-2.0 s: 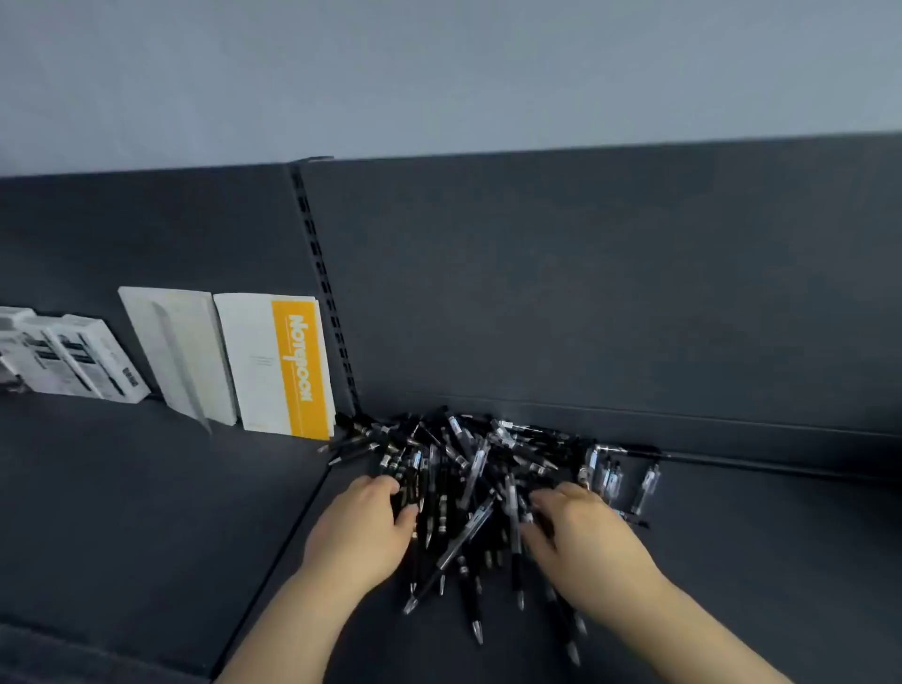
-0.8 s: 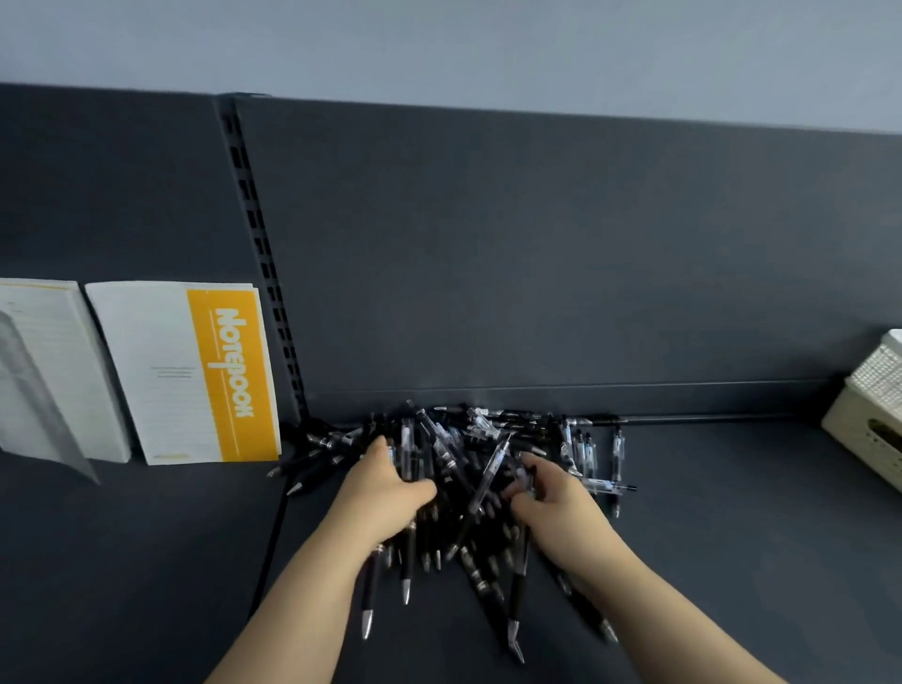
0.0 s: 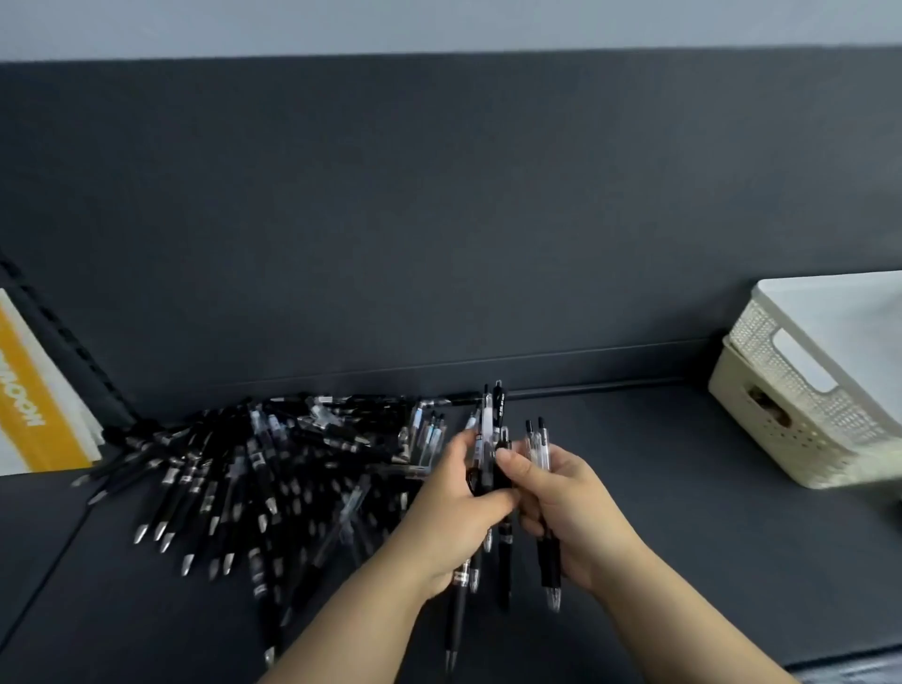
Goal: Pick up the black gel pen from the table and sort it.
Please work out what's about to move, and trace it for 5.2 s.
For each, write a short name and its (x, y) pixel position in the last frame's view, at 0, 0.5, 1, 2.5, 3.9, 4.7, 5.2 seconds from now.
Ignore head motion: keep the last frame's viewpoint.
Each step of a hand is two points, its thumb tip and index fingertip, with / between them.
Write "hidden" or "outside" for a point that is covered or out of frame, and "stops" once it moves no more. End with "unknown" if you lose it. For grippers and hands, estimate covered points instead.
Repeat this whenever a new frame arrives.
bunch of black gel pens: (476, 508) (542, 491) (530, 505) (561, 476) (549, 476) (555, 468) (556, 465)
bunch of clear-barrel gel pens: (544, 511) (653, 474) (615, 466) (675, 448) (699, 448) (695, 455) (695, 455)
left hand: (525, 495)/(498, 424) (565, 464)/(568, 443) (557, 465)/(555, 477) (579, 422)/(591, 414) (542, 397)/(551, 394) (472, 443)/(427, 418) (447, 465)/(405, 429)
right hand: (491, 456)/(496, 467) (603, 424)/(620, 442) (568, 440)/(598, 446) (681, 454)/(667, 410) (664, 446)/(662, 420) (541, 474)/(536, 416) (492, 485)/(489, 432)

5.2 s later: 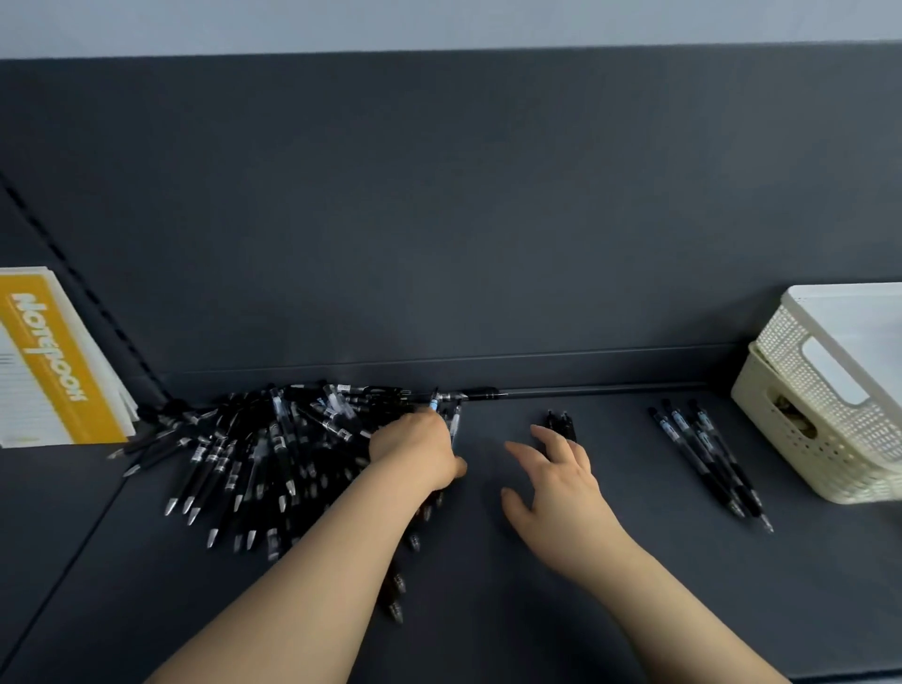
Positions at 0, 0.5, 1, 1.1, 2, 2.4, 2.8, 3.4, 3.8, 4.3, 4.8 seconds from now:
handful of clear-barrel gel pens: (434, 444) (436, 433) (505, 410) (544, 426) (681, 456) (690, 450) (703, 458) stops
bunch of mixed gel pens: hidden hidden hidden hidden hidden hidden hidden (273, 453) (266, 459) (328, 483) (425, 492)
clear gel pen with black grip: hidden hidden hidden hidden hidden hidden hidden hidden (410, 492) (437, 498) (522, 533)
black gel pen: hidden hidden hidden hidden hidden hidden hidden hidden (374, 447) (404, 477) (499, 476)
left hand: (459, 458)/(420, 421) (461, 452)/(434, 445) (530, 408)/(541, 423) (572, 418)/(583, 443) (626, 497)/(582, 433) (613, 502)/(576, 436) (436, 463)/(404, 414) (320, 459)/(266, 408) (280, 448)/(238, 405) (352, 510)/(353, 480) (456, 522)/(452, 494)
right hand: (502, 479)/(502, 428) (476, 492)/(482, 439) (502, 462)/(494, 423) (528, 475)/(526, 432) (660, 460)/(677, 412) (666, 444)/(698, 403) (483, 464)/(477, 441) (360, 498)/(391, 459) (393, 481)/(408, 449) (417, 492)/(396, 483) (486, 500)/(495, 514)

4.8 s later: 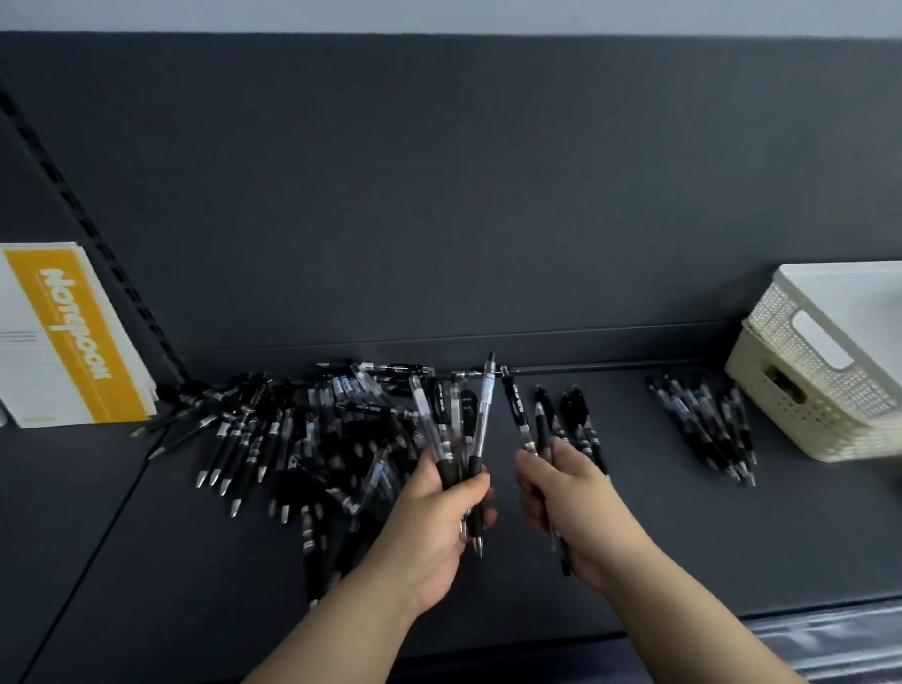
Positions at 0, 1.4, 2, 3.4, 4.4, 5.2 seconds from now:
bunch of mixed gel pens: (459, 451) (539, 443) (538, 444) (605, 425) (601, 429) (630, 419)
clear gel pen with black grip: (551, 487) (664, 449) (653, 418) (731, 426) hidden hidden
black gel pen: (526, 437) (570, 431) stops
left hand: (489, 478)/(486, 452) (570, 456)/(561, 441) (566, 452)/(558, 438) (630, 420)/(631, 418) (616, 431)/(634, 432) (633, 415)/(653, 416)
right hand: (515, 459)/(525, 470) (632, 426)/(634, 437) (644, 392)/(638, 383) (719, 409)/(717, 418) (605, 413)/(601, 433) (639, 397)/(639, 425)

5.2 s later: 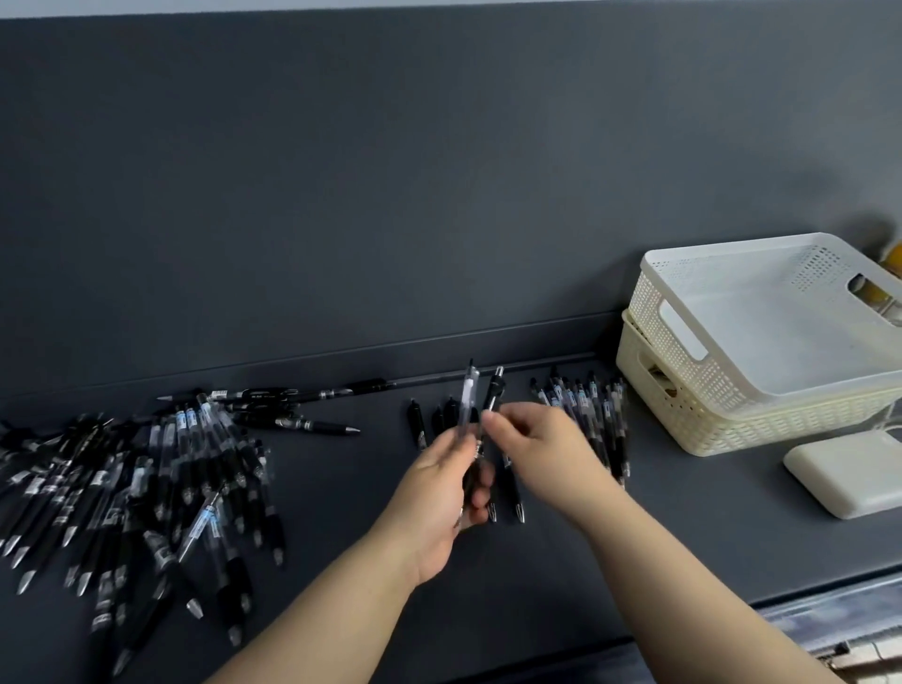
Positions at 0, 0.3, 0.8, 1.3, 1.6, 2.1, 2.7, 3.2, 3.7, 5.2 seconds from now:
bunch of mixed gel pens: (472, 437) (412, 427) (568, 416) hidden hidden hidden hidden hidden hidden hidden
handful of mixed gel pens: hidden hidden hidden hidden (279, 424) (299, 414) (186, 418) (194, 436) (136, 431) (422, 424)
left hand: (475, 433)/(498, 432) (414, 423)/(436, 412) (535, 443)/(521, 409) (465, 454)/(458, 415) (294, 431)/(312, 386) (305, 414)/(323, 392) (193, 429)/(170, 415) (223, 453)/(187, 405) (176, 438)/(197, 418) (450, 424)/(461, 424)
right hand: (481, 412)/(481, 443) (482, 407)/(495, 438) (547, 391)/(553, 416) (489, 427)/(494, 431) (449, 417)/(455, 401) (345, 446)/(350, 424) (252, 468)/(266, 436) (238, 476)/(228, 437) (221, 455)/(215, 447) (585, 405)/(598, 402)

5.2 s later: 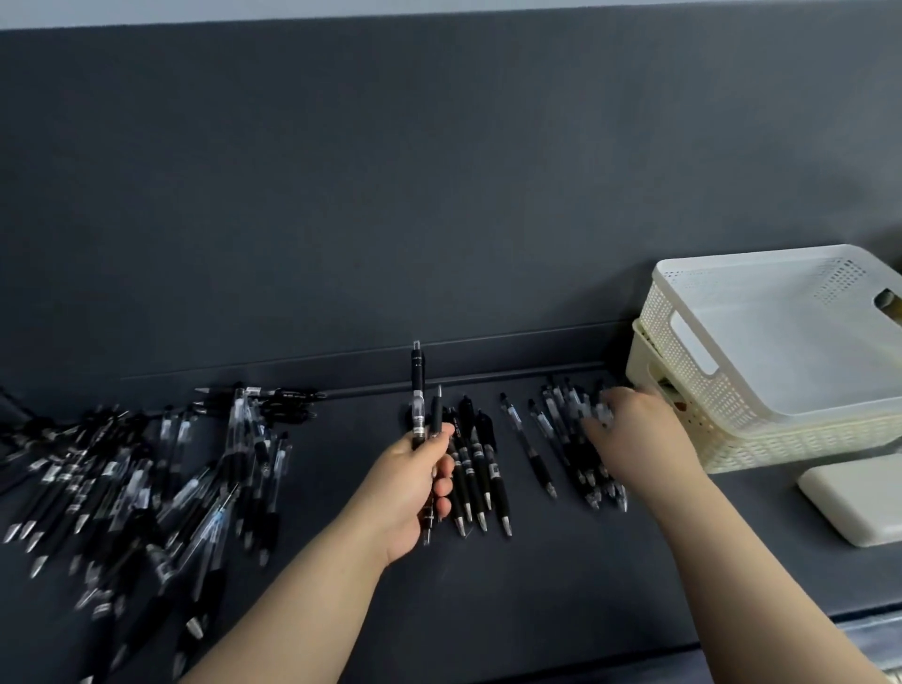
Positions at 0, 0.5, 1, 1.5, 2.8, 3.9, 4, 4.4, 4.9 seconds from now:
handful of mixed gel pens: (421, 430) (380, 421) (415, 466) (408, 466) (373, 479) hidden hidden hidden hidden
bundle of clear gel pens with black grips: hidden hidden hidden hidden (202, 466) (333, 430) (351, 429) (423, 430) (546, 437)
small bundle of clear gel pens: hidden hidden hidden hidden (271, 482) (382, 445) (398, 444) (465, 431) (581, 418)
left hand: (450, 431)/(461, 430) (402, 440)/(406, 429) (437, 474)/(395, 421) (412, 481)/(401, 424) (191, 437)/(190, 436) (329, 421)/(336, 380) (352, 422)/(359, 377) (436, 427)/(435, 375) (568, 422)/(567, 394)
right hand: (589, 416)/(603, 413) (486, 398)/(476, 390) (533, 447)/(509, 428) (447, 454)/(470, 451) (227, 517)/(251, 495) (351, 477)/(321, 454) (362, 477)/(340, 451) (425, 452)/(421, 431) (572, 430)/(583, 450)

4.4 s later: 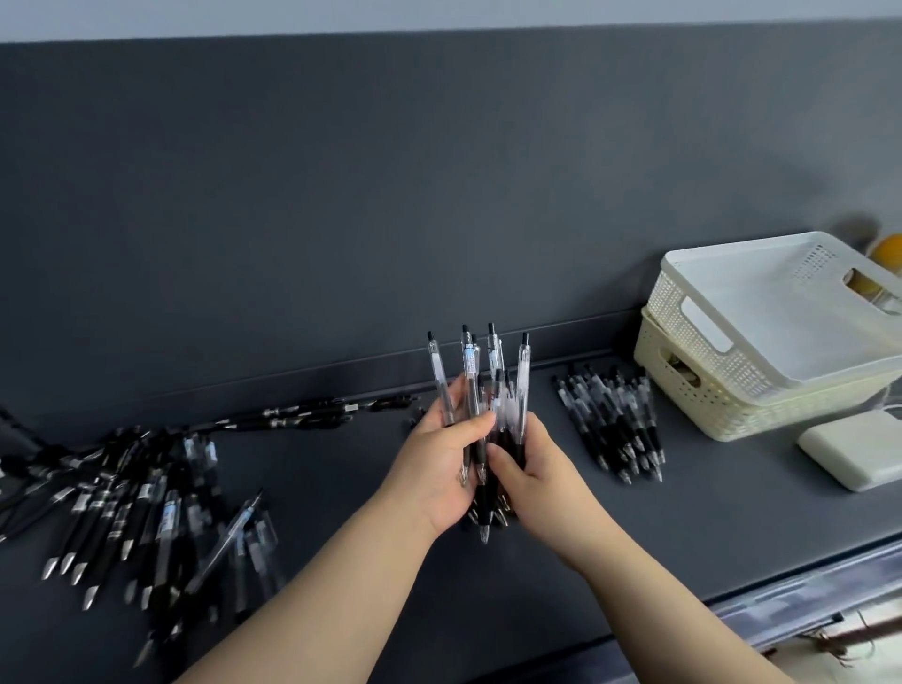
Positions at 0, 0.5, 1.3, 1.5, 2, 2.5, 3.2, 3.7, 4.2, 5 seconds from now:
bundle of clear gel pens with black grips: (471, 423) (579, 421) (599, 426) (600, 423) (598, 421) (610, 416) stops
small bundle of clear gel pens: (513, 420) (610, 400) (640, 416) (641, 416) (632, 415) (643, 410) stops
clear gel pen with blue label: (218, 550) (218, 550) (218, 550) (218, 550) (218, 550) (218, 550) (230, 540) (196, 614) (220, 648) (148, 496)
black gel pen with silver bands: hidden hidden hidden hidden hidden hidden outside outside outside (116, 510)
few clear-barrel gel pens: hidden hidden hidden hidden (259, 578) (259, 578) (265, 596) (272, 577) (271, 565) (292, 542)
left hand: (496, 417)/(488, 368) (607, 404)/(601, 378) (645, 434)/(587, 382) (669, 509)/(609, 396) (637, 461)/(621, 392) (517, 447)/(493, 389) (204, 558)/(218, 541) (145, 661)/(155, 671) outside (105, 529)/(90, 522)
right hand: (487, 441)/(481, 422) (611, 411)/(625, 427) (654, 410)/(653, 399) (653, 407)/(649, 386) (635, 401)/(636, 364) (519, 410)/(491, 396) (236, 608)/(246, 577) (234, 618)/(254, 518) (232, 609)/(254, 524) (264, 561)/(282, 534)

